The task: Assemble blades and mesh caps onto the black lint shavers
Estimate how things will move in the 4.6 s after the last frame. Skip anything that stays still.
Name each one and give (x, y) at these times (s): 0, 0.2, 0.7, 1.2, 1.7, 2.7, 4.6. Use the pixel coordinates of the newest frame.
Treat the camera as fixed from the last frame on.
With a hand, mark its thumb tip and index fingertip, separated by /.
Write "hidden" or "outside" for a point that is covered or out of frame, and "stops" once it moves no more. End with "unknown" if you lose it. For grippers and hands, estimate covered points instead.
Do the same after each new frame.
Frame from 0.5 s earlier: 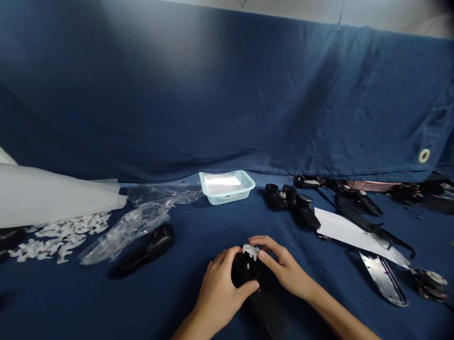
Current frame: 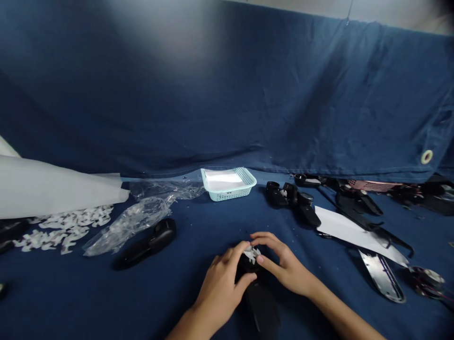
black lint shaver body: (258, 293) (258, 295) (255, 296) (257, 295) (258, 289) (256, 290) (258, 283)
white plastic blade rotor: (252, 254) (252, 255) (250, 258) (251, 256) (250, 256) (249, 255) (260, 250)
round metal mesh cap: (1, 290) (1, 290) (1, 290) hidden hidden hidden outside
left hand: (249, 275)/(251, 245) (249, 274)/(252, 248) (248, 278)/(253, 253) (247, 276)/(254, 256) (246, 276)/(252, 260) (244, 275)/(248, 253) (25, 289)/(34, 289)
right hand: (258, 258)/(251, 247) (257, 261)/(252, 248) (256, 261)/(254, 251) (255, 257)/(251, 252) (253, 255)/(254, 255) (258, 259)/(252, 262) (254, 257)/(256, 234)

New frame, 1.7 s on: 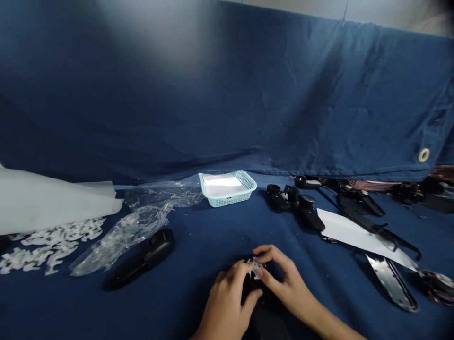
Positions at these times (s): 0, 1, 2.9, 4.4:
black lint shaver body: (265, 308) (264, 309) (266, 300) (265, 299)
white plastic blade rotor: (255, 268) (254, 268) (265, 261) (260, 257)
round metal mesh cap: hidden hidden outside (222, 296)
left hand: (251, 292)/(257, 273) (250, 290)/(253, 264) outside/(10, 321) (34, 255)/(62, 276)
right hand: (259, 268)/(259, 268) (264, 273)/(258, 276) (259, 269)/(260, 243) (257, 272)/(257, 241)

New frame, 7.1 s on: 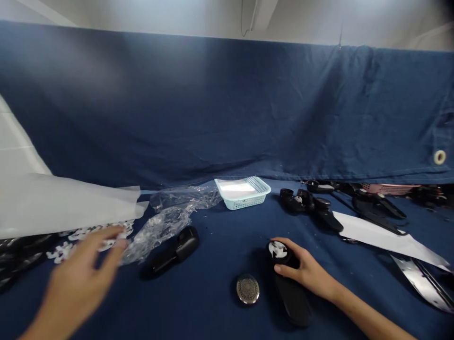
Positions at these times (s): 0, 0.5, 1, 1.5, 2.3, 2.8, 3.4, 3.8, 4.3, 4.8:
black lint shaver body: (289, 283) (290, 286) (288, 280) (288, 278) (287, 267) (301, 244) (295, 247) (300, 261) (291, 252) (306, 270)
round metal mesh cap: (248, 290) (252, 273) (254, 225) (273, 249) (271, 241) (278, 245) (268, 246) (275, 255) (264, 250) (280, 263)
right hand: (275, 266)/(271, 241) (278, 270)/(275, 244) (277, 270)/(275, 244) (278, 270)/(276, 235) (294, 242)/(277, 232) (305, 250)/(299, 224) (303, 266)/(308, 243) (302, 253)/(290, 235) (296, 277)/(297, 243) (305, 256)/(289, 242)

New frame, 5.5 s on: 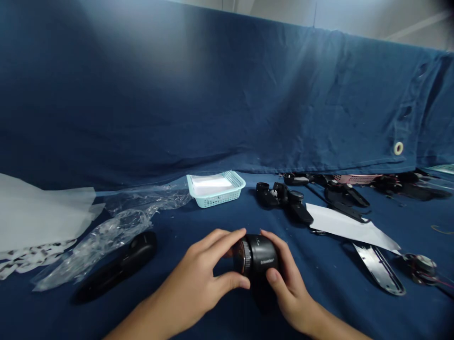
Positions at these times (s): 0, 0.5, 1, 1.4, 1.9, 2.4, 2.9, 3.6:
black lint shaver body: (263, 266) (257, 261) (259, 275) (257, 274) (254, 271) (259, 276) (256, 263) (256, 278)
round metal mesh cap: (241, 257) (236, 259) (238, 263) (238, 254) (235, 254) (237, 253) (236, 257) (232, 264)
left hand: (245, 278)/(249, 228) (245, 272)/(247, 258) (242, 292)/(252, 239) (244, 274)/(243, 228) (242, 259)/(238, 232) (241, 256)/(235, 235) (246, 268)/(242, 248) (238, 265)/(242, 253)
right hand: (267, 269)/(263, 236) (263, 278)/(257, 276) (261, 276)/(258, 242) (261, 259)/(253, 237) (255, 256)/(248, 236) (257, 247)/(248, 236) (257, 263)/(252, 239) (262, 291)/(255, 250)

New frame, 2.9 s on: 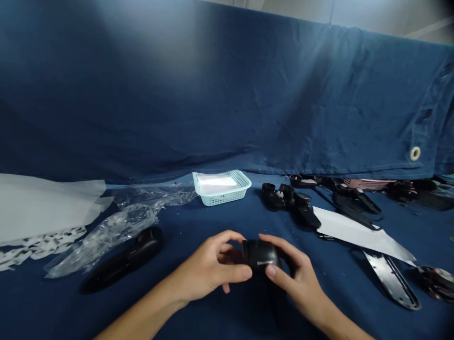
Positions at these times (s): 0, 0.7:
black lint shaver body: (262, 264) (263, 280)
right hand: (264, 265)/(259, 240) (269, 294)/(261, 252)

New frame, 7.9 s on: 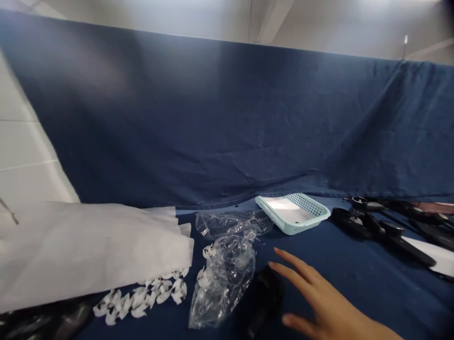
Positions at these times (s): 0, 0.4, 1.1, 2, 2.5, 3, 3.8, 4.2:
black lint shaver body: (263, 302) (297, 327) outside (415, 325) (423, 334) outside outside outside
white plastic blade rotor: hidden hidden hidden hidden hidden hidden (435, 321) (423, 297)
round metal mesh cap: hidden hidden hidden (82, 339) hidden hidden outside outside
right hand: (292, 317)/(274, 271) (317, 330)/(293, 321) (330, 333)/(303, 283) (404, 304)/(371, 267) (408, 307)/(374, 272) (414, 319)/(378, 276) outside/(435, 309) (439, 309)/(414, 292)

